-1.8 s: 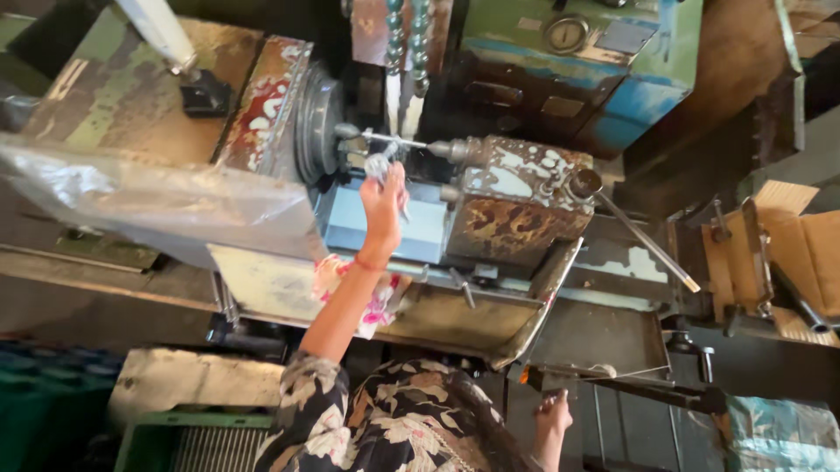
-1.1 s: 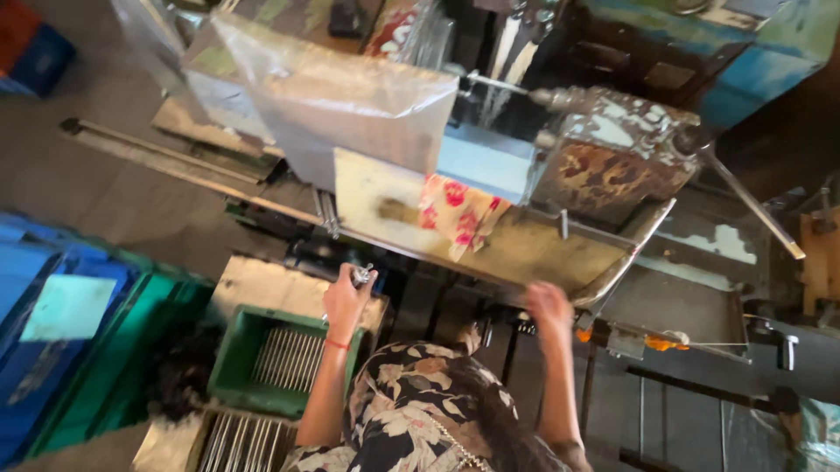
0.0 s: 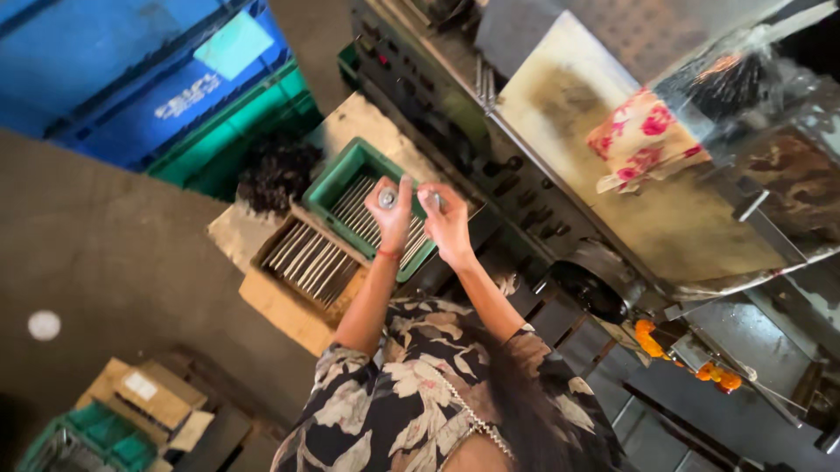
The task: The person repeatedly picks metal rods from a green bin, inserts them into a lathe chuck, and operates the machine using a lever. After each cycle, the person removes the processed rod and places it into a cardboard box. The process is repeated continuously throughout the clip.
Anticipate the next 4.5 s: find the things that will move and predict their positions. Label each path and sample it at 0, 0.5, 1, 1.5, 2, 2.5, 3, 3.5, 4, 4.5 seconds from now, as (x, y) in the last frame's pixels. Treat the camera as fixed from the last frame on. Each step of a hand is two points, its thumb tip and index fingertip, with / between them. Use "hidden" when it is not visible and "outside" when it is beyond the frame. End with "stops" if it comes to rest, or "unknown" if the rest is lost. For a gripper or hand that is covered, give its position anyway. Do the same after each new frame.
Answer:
steel rod: (387, 201) (425, 221) (417, 237) (412, 248) stops
steel rod: hidden hidden hidden hidden (335, 249) (440, 254) (461, 253) (461, 243) (474, 264) (466, 284)
ring-shaped metal lathe dog: (391, 198) (448, 166) (505, 225) (501, 234) (495, 243) (458, 229) (469, 245) (464, 238) (479, 261) (494, 259)
small hex key: (436, 202) hidden hidden hidden hidden hidden (509, 270) (496, 258) (511, 286) (513, 289)
left hand: (407, 178)/(399, 201) (427, 214)/(420, 220) (408, 218)/(412, 219) (307, 258)/(306, 267) (356, 251)/(356, 253) (453, 238)/(453, 212) (478, 254)/(475, 235) (487, 250)/(477, 245) (502, 270)/(492, 264) (510, 268)/(506, 266)
right hand: (423, 194)/(420, 191) (477, 183)/(476, 179) (533, 241)/(532, 236) (526, 250)/(526, 246) (518, 256)/(518, 251) (496, 241)/(490, 234) (503, 259)/(492, 253) (499, 260)/(495, 267) (508, 282)/(511, 269) (510, 301)/(502, 305)

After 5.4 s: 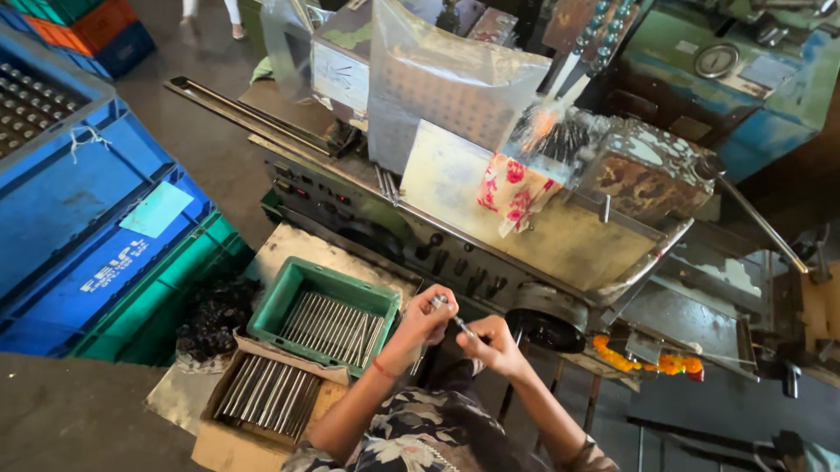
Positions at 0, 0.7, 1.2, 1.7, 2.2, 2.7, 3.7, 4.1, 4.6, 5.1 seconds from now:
steel rod: hidden hidden hidden hidden hidden hidden (585, 88) (600, 79) (579, 92) (569, 88)
steel rod: (425, 338) (329, 353) (471, 254) (573, 143) (573, 126) (569, 128) (576, 121) (594, 94) (572, 102) (565, 99)
ring-shaped metal lathe dog: (438, 303) (310, 334) (477, 213) hidden hidden hidden (576, 82) (593, 64) (567, 76) (560, 78)
ring-shaped metal lathe dog: hidden hidden hidden hidden hidden hidden (573, 71) (587, 61) (566, 78) (553, 79)
long metal lever: (761, 223) (761, 223) (761, 223) (769, 204) (759, 209) (759, 211) (763, 205) stops
small hex key: (465, 328) (509, 310) (578, 245) hidden hidden hidden hidden hidden hidden hidden
left hand: (453, 307)/(449, 307) (311, 316)/(313, 328) (487, 209)/(481, 213) (602, 101)/(594, 109) (591, 70)/(573, 77) (589, 73)/(578, 75) (601, 74)/(586, 72) (615, 67)/(596, 60) (599, 72)/(575, 71) (578, 70)/(563, 71)
right hand: (460, 334)/(480, 351) (500, 308)/(513, 324) (571, 244)/(584, 259) (821, 197)/(816, 209) (819, 196)/(810, 221) (825, 202)/(814, 221) (834, 196)/(825, 213) stops

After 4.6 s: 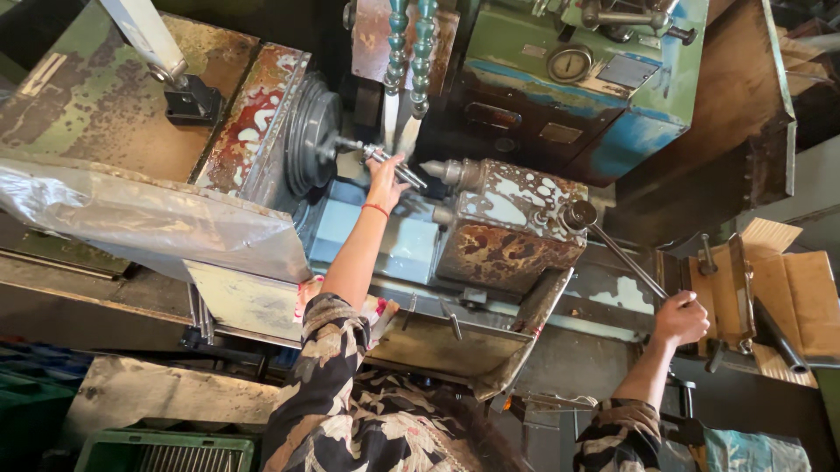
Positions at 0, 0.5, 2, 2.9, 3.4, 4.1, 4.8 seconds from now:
steel rod: (391, 172) (376, 170) (375, 166) (239, 378) outside outside outside
steel rod: (398, 168) (387, 166) (387, 159) (376, 172) (376, 172) hidden hidden
ring-shaped metal lathe dog: (373, 151) (363, 154) (360, 153) (324, 195) hidden hidden hidden
ring-shaped metal lathe dog: (369, 157) (351, 162) (349, 163) (237, 374) outside outside outside
long metal lever: (633, 265) (632, 264) (626, 268) (634, 288) stops
left hand: (406, 147)/(381, 140) (380, 147)/(363, 146) (377, 143)/(355, 140) (262, 363)/(261, 377) outside outside outside
right hand: (698, 285)/(684, 296) (698, 284)/(684, 298) (654, 314)/(677, 309) (524, 446)/(514, 445) outside outside outside

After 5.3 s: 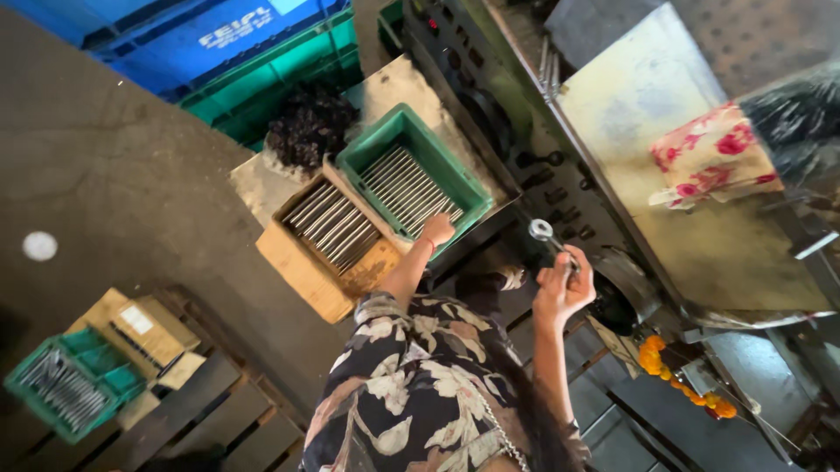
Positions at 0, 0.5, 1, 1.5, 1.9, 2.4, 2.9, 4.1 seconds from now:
steel rod: hidden hidden (372, 255) (466, 244) (507, 280) (529, 278) (537, 276) (527, 308)
ring-shaped metal lathe dog: (541, 231) (548, 255) (548, 265) (529, 251) (532, 252) (529, 271) (543, 273) (567, 282)
small hex key: hidden hidden hidden hidden hidden hidden (565, 300) (583, 321)
left hand: (461, 213)/(458, 211) (334, 236)/(333, 239) (376, 246)/(376, 254) (474, 241)/(471, 243) (527, 263)/(536, 244) (541, 296)/(542, 278) (567, 290)/(558, 281) (586, 298)/(573, 293)
right hand: (563, 254)/(567, 249) (568, 277)/(569, 272) (567, 288)/(569, 282) (547, 275)/(550, 266) (558, 282)/(556, 270) (561, 281)/(544, 293) (562, 296)/(566, 286) (584, 326)/(550, 325)

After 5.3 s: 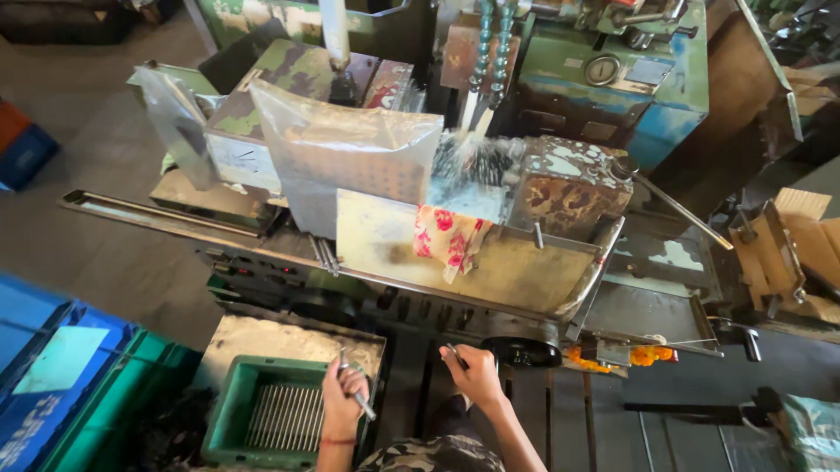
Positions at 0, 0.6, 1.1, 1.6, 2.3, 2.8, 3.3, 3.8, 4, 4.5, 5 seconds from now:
steel rod: hidden hidden hidden hidden (487, 117) (496, 124) (498, 119) (483, 120) (479, 119) (483, 120) (467, 170)
steel rod: (358, 397) (444, 263) (484, 168) (477, 176) (478, 167) (486, 162) (490, 142) (473, 141) stops
ring-shaped metal lathe dog: hidden hidden hidden hidden (468, 113) (481, 108) (481, 106) (465, 114) (462, 114) (466, 113) (459, 154)
ring-shaped metal lathe dog: (344, 368) hidden hidden hidden hidden hidden (476, 123) (460, 127) stops
long metal lever: (682, 211) (682, 211) (677, 197) (677, 197) (676, 198) (680, 192) (680, 190) (680, 188) (681, 190) (691, 189) (678, 204)
small hex key: (453, 351) hidden hidden hidden hidden hidden hidden hidden hidden hidden (619, 336)
left hand: (335, 351)/(338, 370) (469, 197)/(465, 201) (489, 105)/(481, 115) (490, 111)/(482, 117) (494, 113)/(485, 109) (502, 102)/(496, 103) (507, 102)/(490, 101) (491, 105)/(470, 105) (489, 102)/(467, 102) (485, 90)/(469, 96) (475, 152)/(472, 166)
right hand: (444, 350)/(460, 364) (645, 214)/(639, 213) (714, 182)/(725, 196) (724, 181)/(720, 203) (721, 185)/(719, 204) (728, 177)/(726, 196) (729, 177)/(724, 194) (730, 175)/(726, 194) (722, 179)/(722, 196) (742, 192)/(725, 207) (632, 316)/(627, 327)

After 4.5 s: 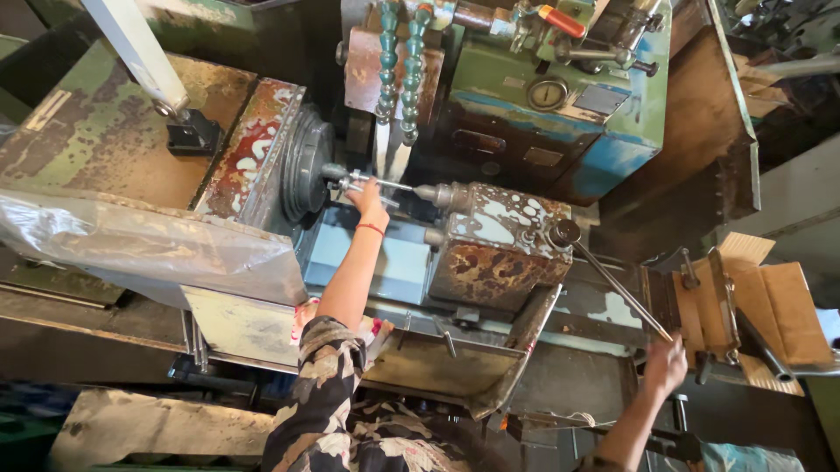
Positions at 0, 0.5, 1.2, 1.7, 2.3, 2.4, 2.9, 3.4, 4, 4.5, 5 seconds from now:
steel rod: (371, 197) (322, 311) outside outside outside outside outside outside outside outside outside
ring-shaped metal lathe dog: (348, 187) (310, 289) outside outside outside outside outside outside outside outside outside
long metal lever: (623, 291) (608, 309) (608, 309) (608, 309) (608, 309) (608, 309) (608, 309) (608, 309) hidden hidden hidden
small cylindrical metal gauge: (449, 344) (449, 344) (446, 331) outside outside outside outside (413, 403) stops
left hand: (373, 159)/(354, 162) (333, 286)/(329, 305) outside outside outside outside outside outside outside outside outside
right hand: (679, 325)/(658, 333) (543, 452)/(537, 465) (413, 356)/(427, 363) outside outside outside outside outside outside outside outside

